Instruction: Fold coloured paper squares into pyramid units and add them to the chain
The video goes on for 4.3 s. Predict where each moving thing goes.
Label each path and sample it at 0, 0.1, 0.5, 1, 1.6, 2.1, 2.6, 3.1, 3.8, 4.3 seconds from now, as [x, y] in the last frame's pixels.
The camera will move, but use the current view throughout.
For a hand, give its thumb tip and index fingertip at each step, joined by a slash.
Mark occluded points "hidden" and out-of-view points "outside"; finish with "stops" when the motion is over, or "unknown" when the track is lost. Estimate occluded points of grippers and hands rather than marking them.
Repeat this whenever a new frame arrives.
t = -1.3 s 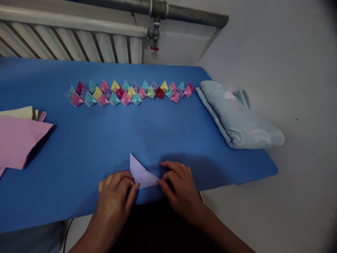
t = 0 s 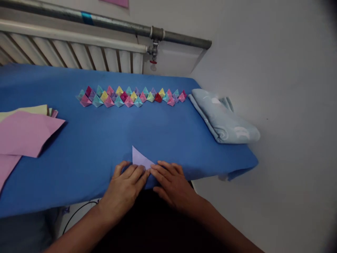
folded lavender paper: [141, 160] [141, 161] [141, 166] [137, 163] [141, 167] [139, 168] [138, 175] [134, 178] [130, 185] [134, 197]
left hand: [138, 178]/[151, 172] [135, 181]/[150, 172] [122, 190]/[138, 177] [125, 188]/[138, 175] [118, 190]/[136, 175] [117, 182]/[121, 169] [129, 186]/[127, 172] [130, 190]/[131, 185] [130, 198]/[132, 187] [124, 203]/[127, 198]
right hand: [155, 187]/[149, 172] [155, 190]/[150, 172] [156, 188]/[152, 174] [136, 194]/[134, 173] [154, 181]/[151, 169] [155, 178]/[148, 170] [156, 181]/[150, 172] [152, 189]/[144, 180] [149, 189]/[141, 182] [148, 193]/[142, 188]

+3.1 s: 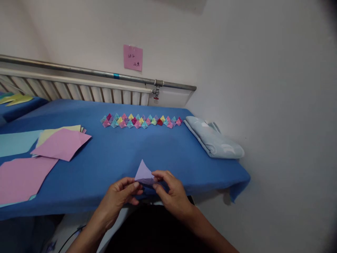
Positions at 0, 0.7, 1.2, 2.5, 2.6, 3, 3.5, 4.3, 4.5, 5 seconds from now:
folded lavender paper: [144, 174] [141, 179] [144, 190] [146, 194] [146, 193] [149, 192] [149, 177] stops
left hand: [141, 182]/[140, 183] [141, 187]/[142, 183] [136, 193]/[138, 192] [138, 196]/[140, 189] [138, 194]/[140, 188] [142, 192]/[144, 188] [151, 188]/[146, 174] [144, 178]/[146, 166] stops
right hand: [157, 184]/[151, 175] [155, 183]/[149, 176] [155, 179]/[151, 176] [153, 194]/[153, 193] [151, 194]/[153, 191] [148, 195]/[143, 197] [153, 181]/[146, 181] [155, 175]/[149, 162] [151, 175]/[145, 171] [153, 174]/[146, 165]

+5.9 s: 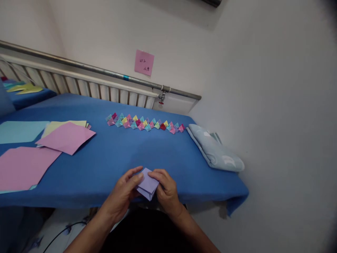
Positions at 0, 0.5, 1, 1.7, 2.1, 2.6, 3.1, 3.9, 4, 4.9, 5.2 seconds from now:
folded lavender paper: [147, 184] [145, 186] [144, 195] [140, 189] [150, 197] [147, 181] [147, 181] [149, 188] [149, 188] [147, 194] [147, 193]
left hand: [143, 174]/[143, 167] [146, 182]/[144, 173] [146, 181]/[144, 187] unknown
right hand: [157, 180]/[147, 174] [153, 180]/[150, 174] [149, 184]/[149, 192] [149, 184]/[152, 195] [152, 184]/[153, 189] [160, 193]/[162, 190] [159, 191]/[159, 190] [156, 191]/[153, 195] [156, 192]/[153, 195] [156, 189]/[153, 192] [155, 187]/[153, 183]

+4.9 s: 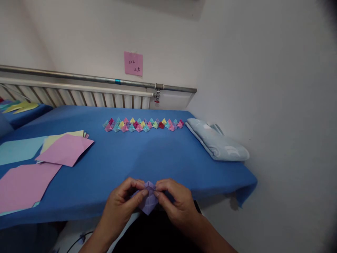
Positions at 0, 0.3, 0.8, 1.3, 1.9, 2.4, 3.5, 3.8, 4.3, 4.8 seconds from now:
folded lavender paper: [149, 197] [149, 197] [150, 196] [151, 199] [148, 201] [138, 192] [146, 189] [147, 188] [149, 180] [141, 180]
left hand: [145, 190]/[144, 192] [145, 188]/[144, 190] [147, 188]/[146, 190] [149, 186]/[148, 184] [148, 183]/[147, 187] [135, 174]/[132, 177] [139, 176]/[136, 180] [138, 177]/[136, 181] [145, 188]/[140, 194] [141, 188]/[138, 193]
right hand: [158, 192]/[155, 195] [157, 189]/[154, 186] [157, 187]/[152, 189] [158, 186]/[152, 188] [152, 187]/[152, 190] [159, 185]/[159, 190] [149, 196]/[151, 204] [153, 192]/[159, 201] [156, 169]/[156, 175] [151, 191]/[142, 183]

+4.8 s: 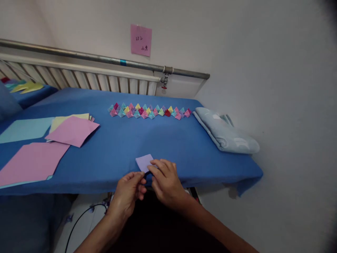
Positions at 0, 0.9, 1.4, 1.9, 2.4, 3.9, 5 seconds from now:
folded lavender paper: [146, 164] [148, 166] [149, 168] stops
left hand: [146, 171]/[143, 175] [141, 173]/[148, 170] [142, 174]/[146, 170] [144, 172]/[146, 170] [143, 169]/[145, 169] [142, 163]/[139, 166] [141, 169]/[150, 168]
right hand: [155, 175]/[147, 166] [153, 177]/[146, 172] [155, 175]/[150, 172] [155, 169]/[151, 170] [158, 169]/[154, 170] [157, 163]/[159, 167] [155, 167]/[149, 167]

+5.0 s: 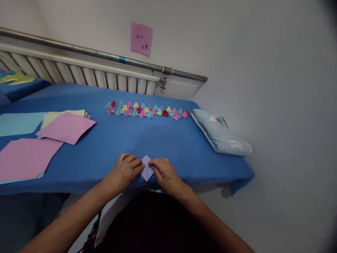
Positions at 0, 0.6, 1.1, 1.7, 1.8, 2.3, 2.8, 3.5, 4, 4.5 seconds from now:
left hand: [138, 168]/[146, 167] [138, 177]/[144, 168] [138, 171]/[140, 168] [138, 165]/[139, 166] [139, 165]/[139, 166] [139, 163]/[137, 165] [140, 162]/[137, 164] [140, 161]/[140, 160] [131, 172]/[144, 167] [126, 177]/[140, 168]
right hand: [152, 166]/[146, 166] [149, 177]/[145, 169] [147, 168]/[144, 169] [146, 166]/[146, 167] [146, 165]/[146, 167] [147, 164]/[147, 166] [147, 164]/[145, 164] [146, 164]/[143, 158] stops

